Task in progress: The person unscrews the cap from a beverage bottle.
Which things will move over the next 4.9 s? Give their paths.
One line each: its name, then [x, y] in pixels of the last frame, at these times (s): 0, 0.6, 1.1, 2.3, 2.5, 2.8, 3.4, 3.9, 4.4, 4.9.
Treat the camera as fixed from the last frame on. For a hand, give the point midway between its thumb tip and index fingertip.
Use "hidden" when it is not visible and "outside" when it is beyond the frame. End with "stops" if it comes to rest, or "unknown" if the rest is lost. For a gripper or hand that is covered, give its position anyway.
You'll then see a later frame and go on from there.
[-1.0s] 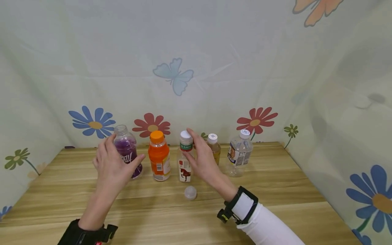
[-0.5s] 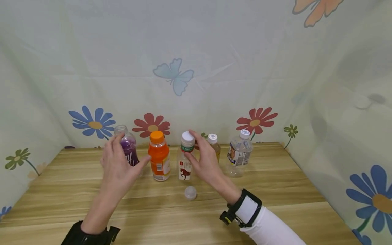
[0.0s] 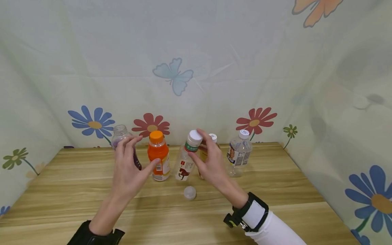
clear water bottle with green neck label: [186, 160] [188, 164] [185, 168] [180, 169] [180, 170] [180, 170] [179, 172] stops
wide white water bottle cap: [195, 136] [201, 140] [205, 144] [206, 153] [206, 155] [206, 155] [207, 159] stops
left hand: [155, 149] [172, 158] [183, 165] [181, 170] stops
right hand: [195, 141] [200, 144] [203, 148] [206, 149] [207, 149] [207, 150] [208, 155] [208, 156] [207, 156] [205, 158]

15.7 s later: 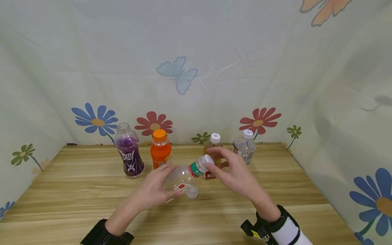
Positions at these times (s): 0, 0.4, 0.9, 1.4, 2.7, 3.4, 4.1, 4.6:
clear water bottle with green neck label: [182, 178] [182, 178] [182, 177] [180, 175] [180, 170] [179, 170] [181, 169] [184, 168]
wide white water bottle cap: [207, 162] [208, 163] [208, 161] [213, 160] [208, 191] stops
left hand: [184, 178] [184, 178] [183, 178] [181, 174] [181, 170] [181, 170] [182, 171] [185, 169]
right hand: [209, 158] [210, 160] [211, 159] [214, 158] [209, 189] [209, 190] [209, 182] [216, 167]

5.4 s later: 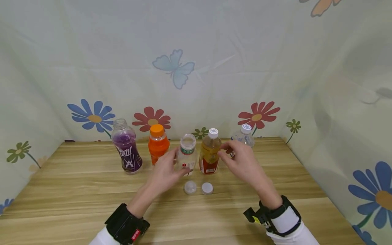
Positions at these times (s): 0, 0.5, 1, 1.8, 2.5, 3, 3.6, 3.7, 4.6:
clear water bottle with green neck label: [186, 158] [187, 155] [187, 154] [187, 153] [185, 149] stops
tea bottle with yellow and red label: [210, 152] [210, 152] [210, 152] [210, 152] [212, 151] [209, 154] [198, 161] [196, 162] [185, 165]
small white tea bottle cap: [213, 133] [213, 133] [213, 133] [214, 132] [217, 129] [216, 129] [210, 136] [209, 136] [205, 145]
left hand: [191, 158] [191, 154] [190, 152] [185, 152] [183, 156] [187, 162] [192, 167] [192, 167] [186, 168]
right hand: [221, 151] [220, 142] [216, 141] [215, 140] [218, 138] [217, 139] [210, 146] [208, 147] [202, 154]

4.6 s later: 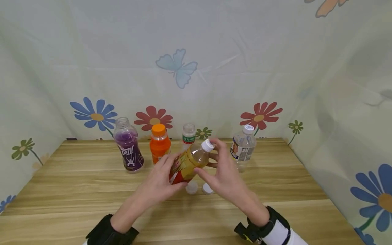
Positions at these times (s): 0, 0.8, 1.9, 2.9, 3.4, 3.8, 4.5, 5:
tea bottle with yellow and red label: [187, 165] [182, 170] [184, 173] [183, 173] [184, 174] [183, 173] [180, 172] [181, 171]
small white tea bottle cap: [208, 145] [206, 155] [208, 162] [209, 162] [210, 163] [209, 162] [207, 159] [206, 158]
left hand: [188, 168] [182, 172] stops
right hand: [204, 154] [206, 156] [215, 161] [216, 162] [216, 163] [212, 162] [207, 160] [206, 157]

